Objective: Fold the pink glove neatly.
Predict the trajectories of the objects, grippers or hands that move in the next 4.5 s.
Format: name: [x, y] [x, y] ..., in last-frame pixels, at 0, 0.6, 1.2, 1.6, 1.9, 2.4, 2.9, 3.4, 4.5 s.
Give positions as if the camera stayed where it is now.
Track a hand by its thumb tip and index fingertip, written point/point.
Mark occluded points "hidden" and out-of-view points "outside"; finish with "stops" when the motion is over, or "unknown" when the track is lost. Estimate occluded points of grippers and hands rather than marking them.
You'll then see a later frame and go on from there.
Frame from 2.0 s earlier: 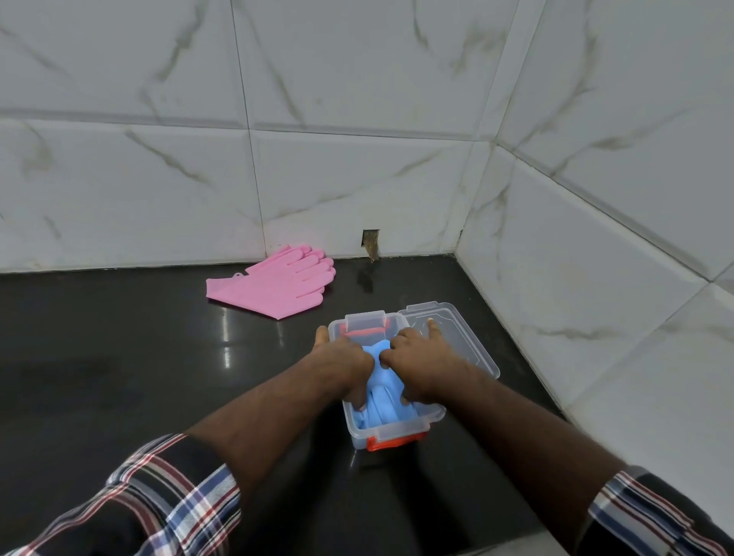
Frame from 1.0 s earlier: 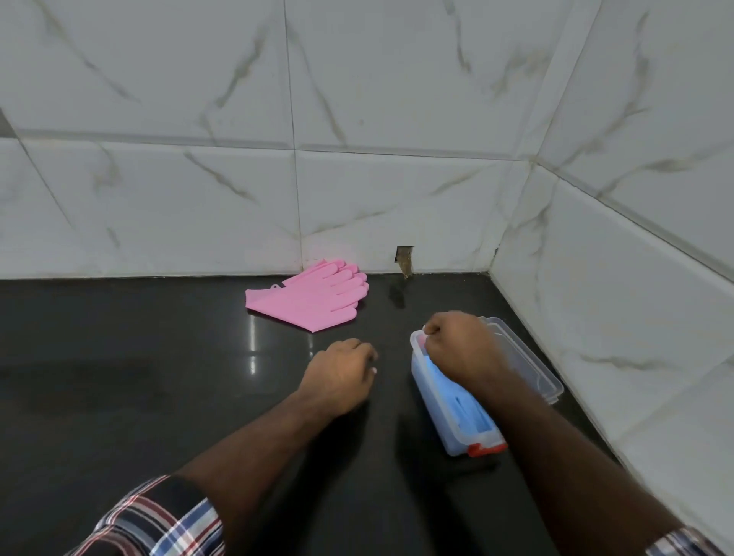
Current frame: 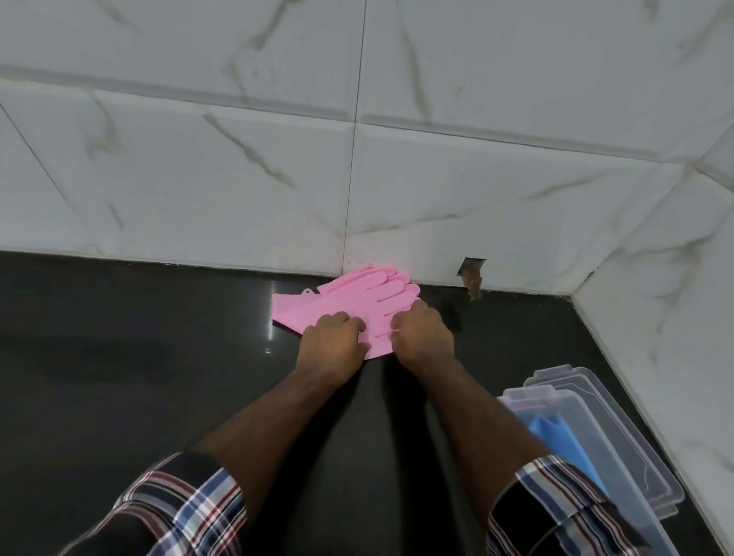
pink rubber glove: [350, 307] [350, 309] [386, 355] [353, 459] [380, 453] [359, 474] [343, 458] [338, 487] [351, 528]
left hand: [365, 340]/[362, 323] [354, 328]/[352, 327] [339, 271]/[354, 274] [319, 323]/[388, 339] [301, 422]/[323, 420] [277, 475]/[296, 437] [291, 510]/[277, 482] [292, 552]/[289, 517] outside/[305, 456]
right hand: [395, 327]/[397, 320] [403, 346]/[398, 350] [438, 339]/[434, 335] [412, 388]/[401, 361] [412, 386]/[401, 356] [368, 509]/[374, 496] [396, 498]/[375, 476] [408, 534]/[386, 518] [408, 555]/[393, 466]

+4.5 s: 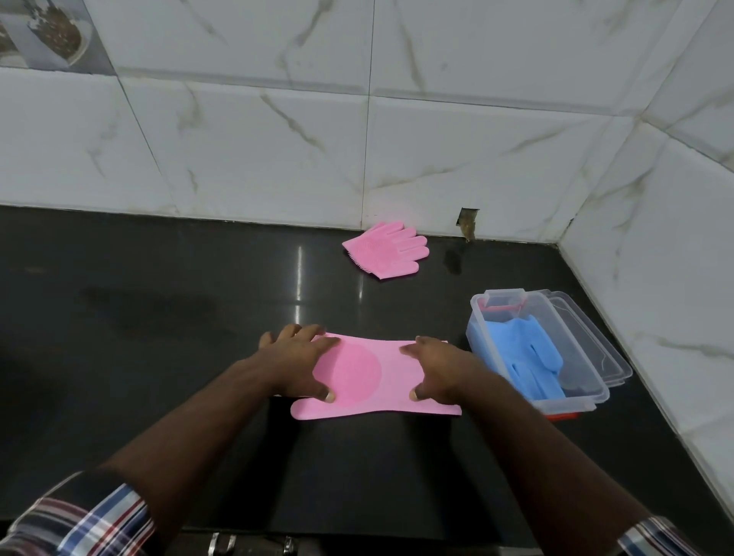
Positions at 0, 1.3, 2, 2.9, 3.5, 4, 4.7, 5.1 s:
pink rubber glove: [369, 375] [362, 392] stops
pink rubber glove: [387, 251] [384, 239] [371, 244] [367, 264] [361, 255] [370, 263] [370, 249] [396, 318]
left hand: [332, 396]/[336, 336] [374, 275]/[374, 270] [310, 243]/[313, 250] [323, 268]/[329, 272] [342, 267]/[348, 262] [373, 320]/[367, 277] [345, 218]/[356, 224] [392, 331]/[365, 256]
right hand: [411, 393]/[400, 344] [407, 264]/[415, 275] [352, 279]/[341, 278] [389, 261]/[383, 253] [374, 238]/[371, 232] [385, 286]/[385, 278] [402, 282]/[405, 295] [401, 260]/[397, 263]

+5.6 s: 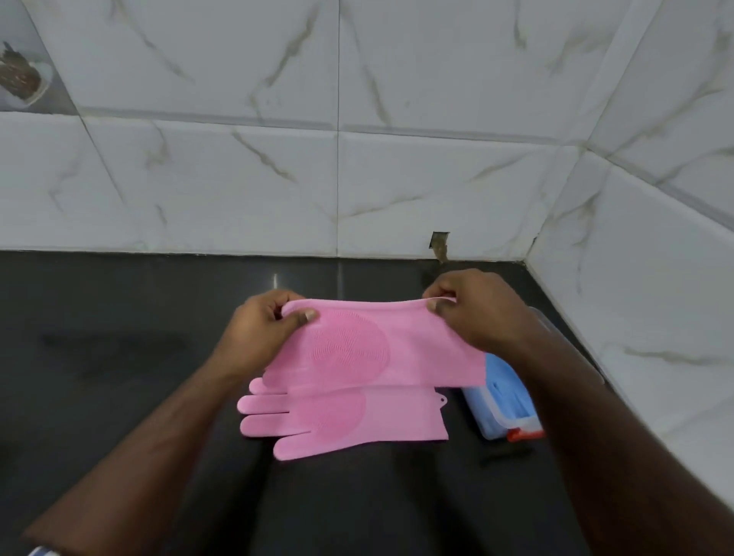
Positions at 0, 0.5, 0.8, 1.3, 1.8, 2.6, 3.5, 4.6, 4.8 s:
pink rubber glove: [346, 417] [346, 417] [346, 417] [346, 417] [332, 411] [306, 400] [303, 404] [294, 406] [294, 406]
pink rubber glove: [369, 345] [352, 390] [348, 417] [325, 413] [310, 413] [300, 393] [299, 399] [295, 402] [295, 402]
left hand: [312, 310]/[305, 318] [310, 367]/[306, 372] [266, 379]/[258, 376] [237, 380]/[231, 377] [242, 371]/[247, 355] [231, 333]/[232, 338] [251, 447]/[258, 423] [248, 443]/[253, 432] [261, 395]/[275, 380]
right hand: [431, 299]/[426, 300] [429, 371]/[418, 367] [413, 390]/[410, 373] [395, 372]/[390, 366] [386, 394]/[390, 388] [399, 367]/[399, 364] [365, 430]/[359, 420] [399, 424]/[386, 412] [403, 383]/[406, 370]

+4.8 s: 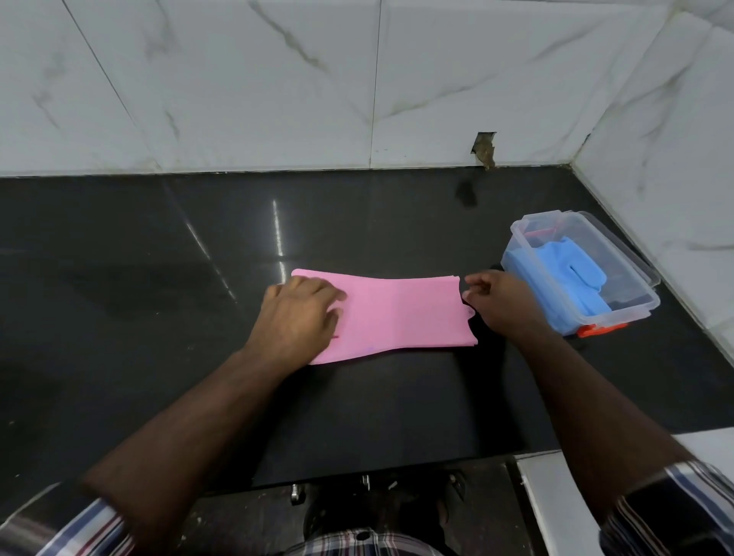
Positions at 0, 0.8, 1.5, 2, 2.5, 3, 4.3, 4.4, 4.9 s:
pink rubber glove: [369, 318] [371, 318] [364, 316] [373, 315] [373, 315] [377, 314] [386, 313] [385, 310] [362, 318]
pink rubber glove: [369, 314] [371, 314] [364, 313] [373, 312] [373, 312] [377, 310] [385, 309] [385, 307] [354, 313]
left hand: [332, 309]/[341, 295] [296, 275]/[302, 268] [309, 350]/[308, 351] [353, 343]/[350, 321] [399, 342]/[386, 287] [405, 341]/[383, 278] [383, 346]/[367, 278] stops
right hand: [468, 291]/[468, 279] [450, 279]/[453, 265] [342, 364]/[331, 347] [463, 310]/[468, 300] [469, 313]/[474, 307] [461, 308]/[472, 308] [451, 279]/[447, 252] [436, 275]/[430, 245] [346, 275]/[330, 242]

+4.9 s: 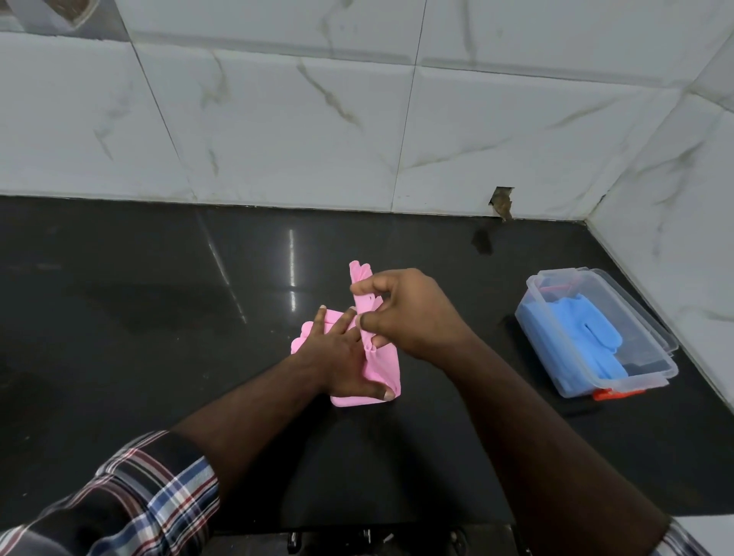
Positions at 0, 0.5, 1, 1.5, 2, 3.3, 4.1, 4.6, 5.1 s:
pink rubber glove: [376, 361] [355, 365] [335, 355] [343, 354] [338, 353] [345, 350] [351, 354] [374, 317] [405, 339]
pink rubber glove: [369, 355] [340, 363] [331, 357] [343, 357] [338, 356] [345, 352] [351, 357] [374, 320] [405, 335]
left hand: [393, 391]/[385, 321] [346, 280]/[349, 308] [329, 315]/[330, 327] [317, 323]/[322, 335] [309, 317]/[320, 331] [340, 346]/[333, 324] [334, 345]/[324, 311] [349, 301]/[324, 266] [364, 327]/[380, 315]
right hand: [367, 321]/[354, 287] [359, 325]/[347, 288] [333, 339]/[323, 320] [359, 358]/[380, 328] [344, 371]/[349, 338] [353, 358]/[360, 324] [352, 336]/[357, 336] [383, 310]/[383, 280] [412, 374]/[387, 351]

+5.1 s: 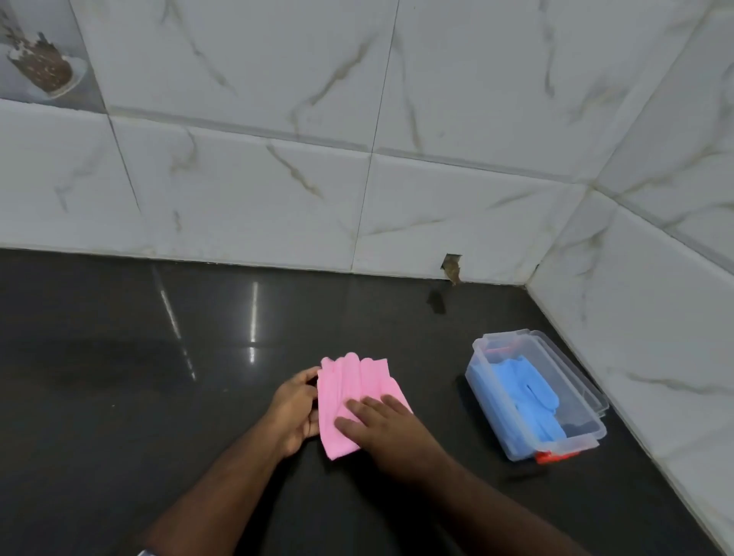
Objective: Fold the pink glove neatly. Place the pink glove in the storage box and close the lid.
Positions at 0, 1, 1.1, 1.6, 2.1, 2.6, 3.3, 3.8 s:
clear plastic storage box with red clips: [533, 397] [533, 397] [533, 397] [534, 398] [475, 385] [434, 382] [442, 395] [442, 395]
blue rubber gloves: [525, 399] [525, 399] [525, 399] [526, 399] [468, 385] [426, 385] [434, 394] [434, 394]
pink rubber glove: [358, 404] [316, 394] [313, 395] [326, 401] [326, 401] [314, 398] [302, 402] [293, 418]
pink rubber glove: [358, 399] [317, 390] [313, 391] [327, 397] [327, 397] [314, 394] [302, 398] [293, 415]
left hand: [318, 391]/[335, 377] [302, 368]/[285, 347] [340, 371]/[326, 348] [504, 396]/[500, 390] [440, 377]/[453, 367] [350, 364]/[345, 348] [272, 401]/[253, 387] [288, 396]/[280, 407]
right hand: [364, 440]/[340, 415] [354, 385]/[352, 353] [368, 386]/[366, 348] [551, 377]/[545, 358] [497, 374]/[499, 352] [445, 351]/[450, 326] [337, 406]/[360, 383] [323, 417]/[331, 409]

